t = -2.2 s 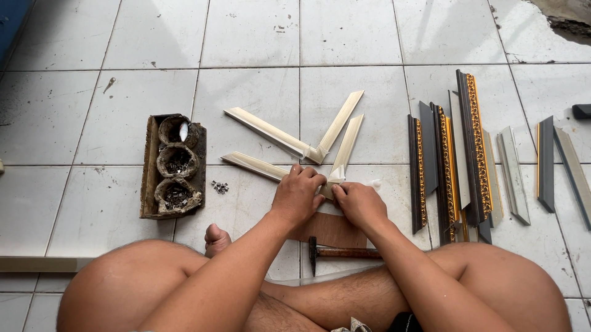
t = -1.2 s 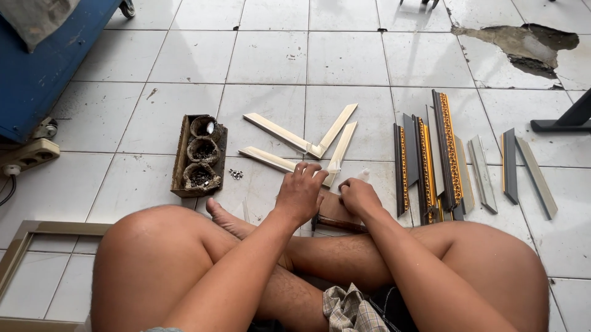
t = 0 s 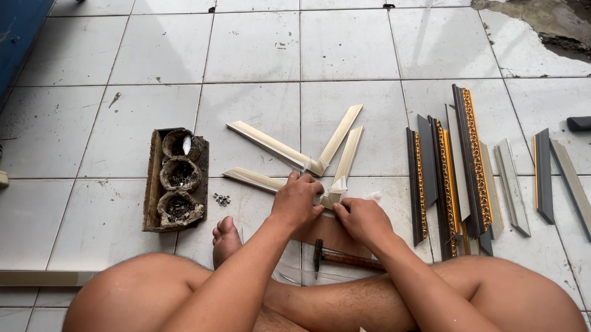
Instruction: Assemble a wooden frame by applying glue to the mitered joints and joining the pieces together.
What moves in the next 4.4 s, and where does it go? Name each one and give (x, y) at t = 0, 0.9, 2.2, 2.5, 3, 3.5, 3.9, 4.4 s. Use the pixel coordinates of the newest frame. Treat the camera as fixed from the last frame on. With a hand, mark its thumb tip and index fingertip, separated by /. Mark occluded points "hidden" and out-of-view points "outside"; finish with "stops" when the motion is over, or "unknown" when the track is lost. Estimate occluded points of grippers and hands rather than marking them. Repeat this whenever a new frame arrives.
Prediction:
right hand: (338, 205)/(341, 211) (340, 201)/(339, 204) (343, 204)/(334, 190) stops

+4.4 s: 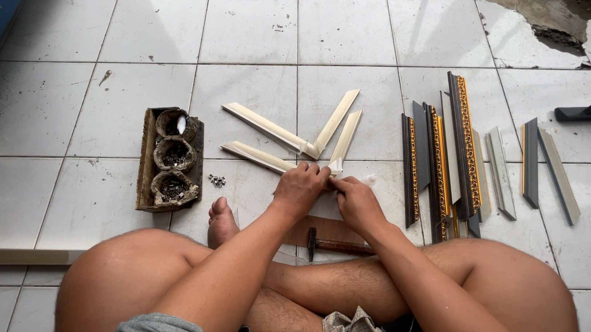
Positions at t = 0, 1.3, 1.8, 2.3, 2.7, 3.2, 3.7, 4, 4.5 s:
small white glue bottle: (369, 180) (369, 180) (369, 180) (361, 188) (343, 200) (339, 200) stops
right hand: (341, 190)/(331, 180) (345, 203)/(337, 190) (381, 192)/(388, 173) (350, 190)/(358, 192) (344, 211)/(352, 208) (340, 211)/(351, 210) (339, 210)/(351, 209) stops

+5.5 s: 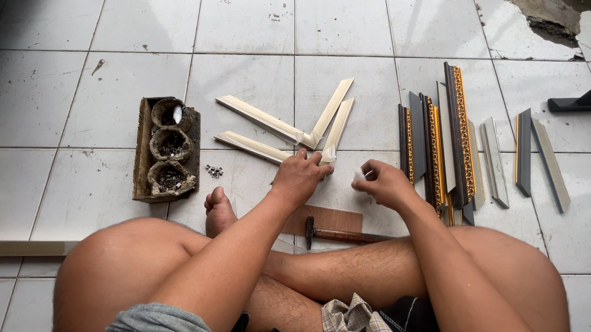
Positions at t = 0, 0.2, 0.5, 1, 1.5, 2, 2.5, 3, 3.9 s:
small white glue bottle: (360, 177) (368, 167) stops
left hand: (321, 170)/(326, 171) (321, 171)/(327, 172) (321, 171)/(327, 172) (322, 172)/(330, 173) (322, 174)/(329, 174) (320, 174)/(327, 174) (321, 174)/(326, 173) (322, 174)/(327, 173) (324, 181)/(335, 153)
right hand: (352, 187)/(361, 177) (364, 172)/(372, 161) (363, 175)/(368, 164) (334, 210)/(334, 188) (336, 202)/(332, 189) (337, 203)/(328, 188) (336, 204)/(327, 187) (339, 198)/(341, 198) (337, 184)/(342, 199)

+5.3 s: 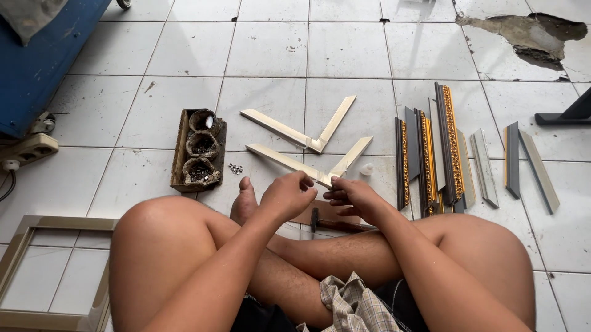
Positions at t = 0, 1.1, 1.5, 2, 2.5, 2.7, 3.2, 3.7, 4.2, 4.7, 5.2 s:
L-shaped cream frame corner piece: (326, 180) (322, 178) (320, 180) (317, 174) (312, 175) (313, 175) (312, 175) (310, 173) (313, 173) (317, 174) (318, 175)
small white glue bottle: (367, 170) (367, 170) (367, 170) (367, 170) (367, 170) (367, 170) (367, 170) (367, 170) (348, 170) (346, 180) (344, 179)
left hand: (314, 190)/(311, 183) (309, 170)/(305, 161) (308, 167)/(307, 158) (302, 169)/(302, 152) (317, 183)/(312, 150) (319, 183)/(317, 154) (314, 185)/(314, 155) (308, 181)/(312, 155) (313, 180)/(320, 158) (316, 180)/(323, 161) (317, 180)/(325, 161)
right hand: (331, 177)/(330, 189) (331, 165)/(332, 168) (329, 168)/(327, 166) (323, 168)/(323, 162) (316, 175)/(317, 168) (319, 178)/(318, 169) (323, 188)/(322, 184) (391, 170)/(397, 160) (342, 177)/(345, 179) (341, 187)/(341, 183) (335, 186)/(337, 182)

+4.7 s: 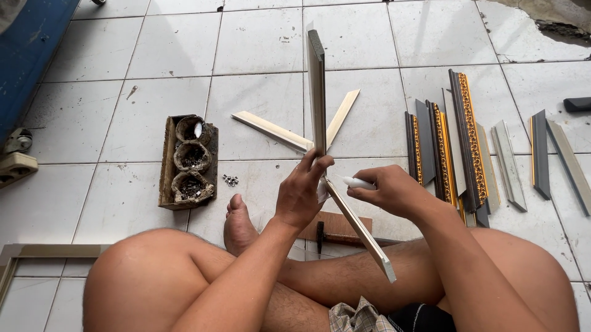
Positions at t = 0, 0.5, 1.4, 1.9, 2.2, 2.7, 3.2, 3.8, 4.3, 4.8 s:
L-shaped cream frame corner piece: (325, 178) (327, 178) (328, 178) (326, 178) (326, 179) (323, 179) (321, 181) (322, 179) (325, 175) (337, 164)
small white glue bottle: (358, 184) (356, 182) (354, 181) (354, 181) (354, 181) (365, 170) (368, 185) stops
left hand: (324, 184)/(332, 164) (325, 184)/(333, 163) (326, 183)/(334, 164) (326, 184)/(334, 164) (324, 184)/(334, 163) (324, 185)/(329, 163) (321, 187)/(323, 162) (314, 184)/(319, 148) (330, 192)/(319, 147) (310, 182)/(313, 158)
right hand: (353, 191)/(352, 186) (346, 191)/(347, 185) (343, 185)/(354, 196) (343, 185)/(354, 196) (342, 185)/(352, 195) (357, 172)/(359, 171) (384, 194)/(382, 169) (347, 183)/(340, 170) (356, 173)/(350, 178) (366, 167)/(357, 169)

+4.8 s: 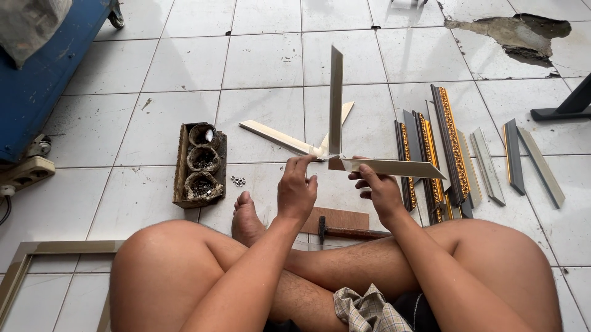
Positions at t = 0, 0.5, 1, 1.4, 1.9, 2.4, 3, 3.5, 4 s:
L-shaped cream frame corner piece: (335, 162) (332, 179) (319, 177) (332, 182) (318, 174) (314, 172) (317, 181) stops
small white glue bottle: (364, 182) (364, 182) (364, 182) (364, 182) (364, 182) (358, 176) (338, 186) stops
left hand: (312, 179)/(314, 157) (341, 192)/(342, 169) (312, 168)/(305, 154) (322, 173)/(313, 161) (306, 168)/(295, 159) (298, 164)/(288, 159) (297, 169)/(292, 167) stops
right hand: (362, 164)/(354, 168) (339, 182)/(347, 187) (347, 172)/(345, 184) (334, 176)/(346, 204) (388, 164)/(382, 164) (354, 170)/(356, 175) (329, 189)/(332, 186) stops

